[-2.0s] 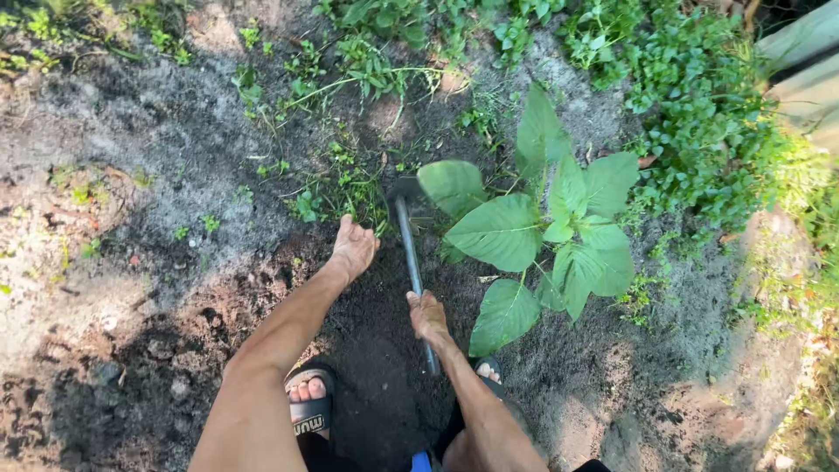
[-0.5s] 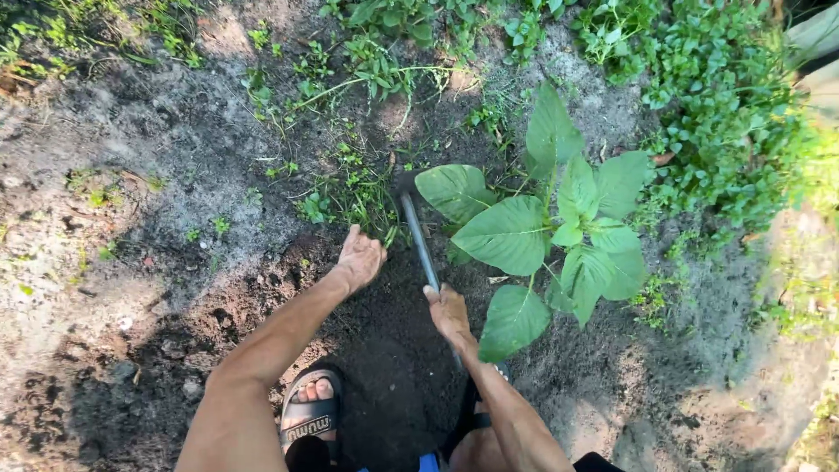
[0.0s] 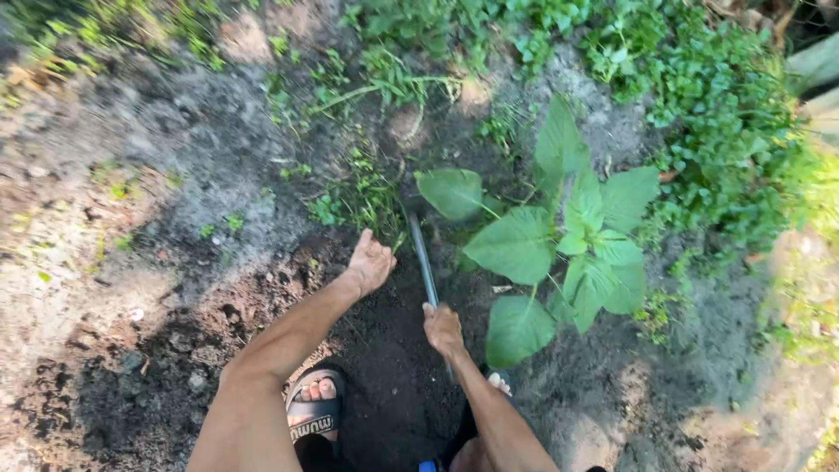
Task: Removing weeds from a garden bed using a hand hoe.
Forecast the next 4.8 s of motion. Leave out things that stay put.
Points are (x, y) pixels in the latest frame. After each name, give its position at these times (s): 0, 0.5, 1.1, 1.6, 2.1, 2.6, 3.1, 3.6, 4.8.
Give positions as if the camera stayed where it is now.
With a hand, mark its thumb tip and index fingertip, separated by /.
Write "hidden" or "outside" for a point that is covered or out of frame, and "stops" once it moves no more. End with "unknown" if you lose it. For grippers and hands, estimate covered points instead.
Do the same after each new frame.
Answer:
metal hand hoe: (425, 266) (444, 254) (450, 276) (447, 279) (456, 268) (449, 271) (379, 248) (384, 231) (326, 184)
small long-bladed grass tuft: (381, 223) (390, 213) (327, 208) (70, 125) stops
left hand: (382, 243)/(372, 247) (386, 242)/(382, 242) (303, 173)/(306, 182) (169, 163)/(154, 163) (264, 168)/(261, 165) (315, 204)/(318, 200) (391, 243)/(382, 239) (394, 239)/(385, 229) (341, 174)/(337, 173)
right hand: (426, 301)/(434, 312) (440, 288)/(444, 300) (449, 316)/(445, 331) (451, 325)/(460, 332) (461, 303)/(472, 307) (450, 319)/(462, 323) (444, 285)/(440, 280) (452, 245)/(464, 233) (364, 239)/(351, 227)

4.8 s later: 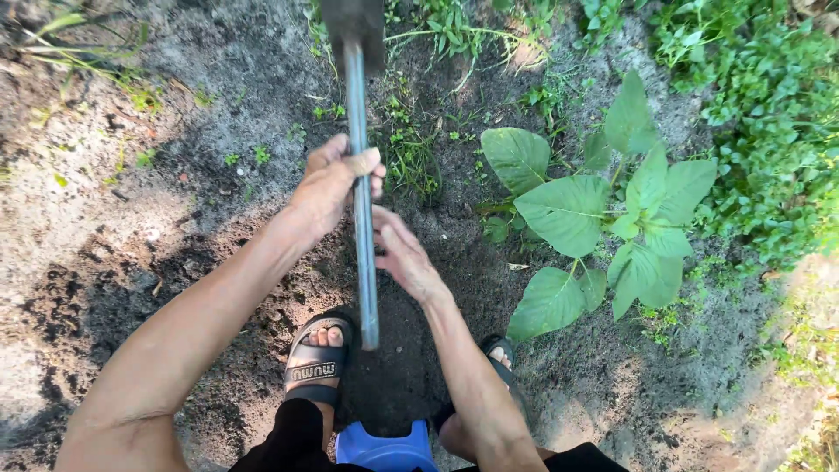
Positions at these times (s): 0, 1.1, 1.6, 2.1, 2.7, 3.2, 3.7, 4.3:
metal hand hoe: (361, 164) (429, 259) (486, 254) (486, 239) (519, 135) (459, 216) (524, 154) (455, 215)
large grass clump: (409, 160) (409, 160) (409, 160) (409, 160) (417, 157) (409, 142) (411, 145) (414, 133)
left hand: (379, 156)/(373, 154) (328, 177)/(342, 156) (341, 174)/(342, 157) (418, 232)/(430, 231) (391, 171)/(394, 172) (396, 165)/(403, 164) (359, 142)/(355, 134) (384, 132)/(386, 126)
right hand: (391, 227)/(375, 211) (438, 309)/(440, 312) (475, 287)/(469, 297) (478, 280)/(475, 286) (497, 196)/(491, 196) (456, 249)/(455, 269) (491, 197)/(476, 204) (457, 239)/(450, 254)

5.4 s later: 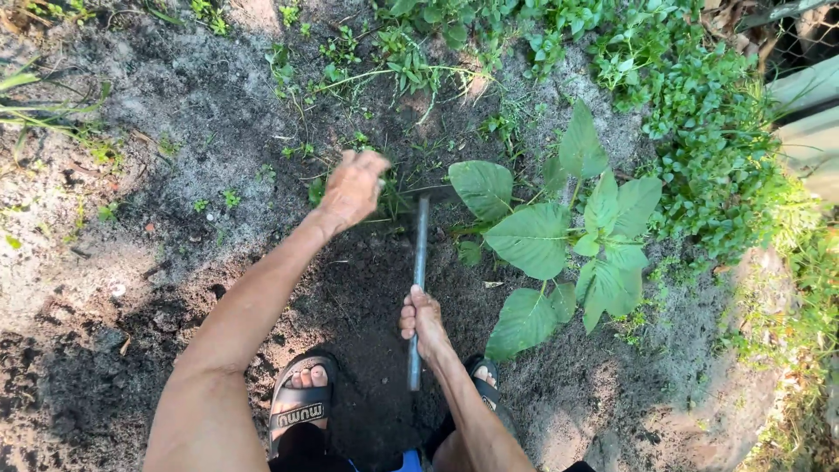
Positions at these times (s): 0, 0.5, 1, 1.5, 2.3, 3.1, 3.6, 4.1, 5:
metal hand hoe: (421, 266) (419, 273) (428, 263) (414, 269) (450, 296) (392, 177) (417, 197) (390, 215) (383, 229)
large grass clump: (384, 194) (384, 194) (384, 194) (384, 194) (384, 194) (365, 155) (364, 168) (366, 174) (354, 188)
left hand: (364, 162)/(381, 159) (358, 197)/(364, 198) (251, 157)/(261, 161) (215, 145)/(201, 131) (379, 226)/(398, 197) (344, 194)/(344, 193) (337, 194)/(338, 192) (350, 206)/(350, 203) (333, 219)/(335, 222)
right hand: (417, 287)/(408, 301) (419, 292)/(410, 308) (424, 280)/(415, 293) (414, 288)/(402, 302) (445, 319)/(434, 332) (392, 208)/(402, 212) (412, 228)/(419, 235) (386, 244)/(394, 253) (387, 237)/(380, 254)

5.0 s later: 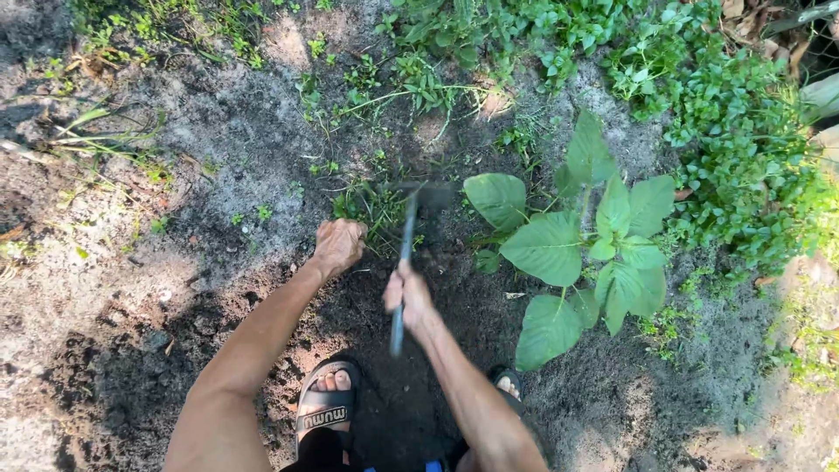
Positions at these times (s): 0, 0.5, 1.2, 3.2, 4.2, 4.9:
metal hand hoe: (405, 252) (402, 287) (402, 285) (423, 309) (433, 291) (443, 287)
large grass clump: (375, 212) (364, 239) (357, 247) (333, 262) (158, 129) (158, 129)
left hand: (358, 243)/(360, 247) (335, 244)/(343, 246) (325, 244)/(332, 245) (309, 242)/(313, 249) (357, 217)/(359, 213) (293, 193)/(300, 190)
right hand: (409, 260)/(402, 276) (408, 302)/(402, 319) (410, 299)/(406, 316) (425, 327)/(416, 344) (433, 310)/(425, 327) (435, 304)/(426, 319)

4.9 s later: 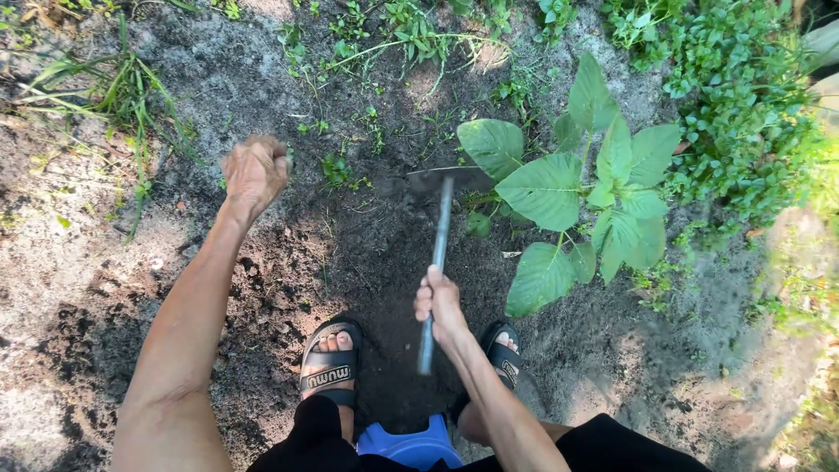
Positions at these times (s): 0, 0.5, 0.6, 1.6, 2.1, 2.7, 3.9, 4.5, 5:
metal hand hoe: (439, 252) (429, 252) (425, 253) (388, 218) (377, 266) (361, 293) (358, 281) (361, 227) (408, 217)
small leafy weed: (337, 170) (337, 170) (337, 170) (337, 170) (337, 170) (337, 170) (337, 170) (327, 158) (296, 191)
left hand: (279, 161)/(287, 158) (290, 172)/(300, 170) (294, 175)/(301, 173) (258, 174)/(272, 172) (265, 160)/(275, 159) (257, 152)/(267, 153) (239, 154)/(250, 152) (239, 152)/(247, 148) (266, 159)/(269, 157)
right hand: (432, 269)/(424, 285) (425, 265)/(417, 279) (421, 266)/(413, 277) (391, 234)/(388, 251) (386, 284)/(383, 302) (374, 308)/(376, 327) (372, 301)/(375, 321) (370, 227)/(366, 239) (409, 220)/(402, 234)

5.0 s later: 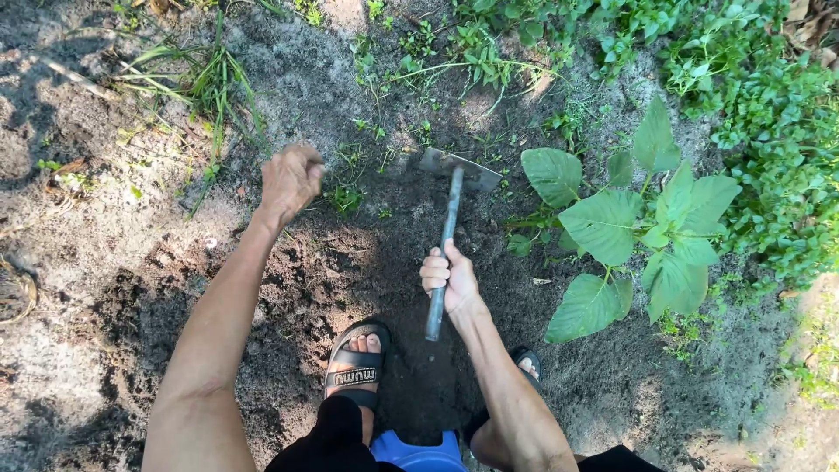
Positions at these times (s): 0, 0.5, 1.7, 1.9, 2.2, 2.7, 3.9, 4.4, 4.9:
metal hand hoe: (447, 236) (443, 259) (367, 312) (405, 250) (414, 279) (387, 202) (376, 234) (369, 246) (378, 257)
small leafy weed: (345, 198) (353, 200) (118, 52) stops
left hand: (323, 164)/(324, 162) (348, 187)/(351, 184) (286, 148)/(291, 138) (288, 160)/(296, 153) (284, 169)/(296, 159) (280, 169)/(287, 163) (275, 165)/(288, 163) stops
right hand: (447, 239)/(440, 253) (442, 274)/(435, 290) (382, 330)/(378, 352) (403, 273)/(398, 290) (419, 300)/(417, 318) (387, 245)/(390, 258) (379, 269)/(391, 274) (384, 279)/(389, 296) (386, 289)/(390, 304)

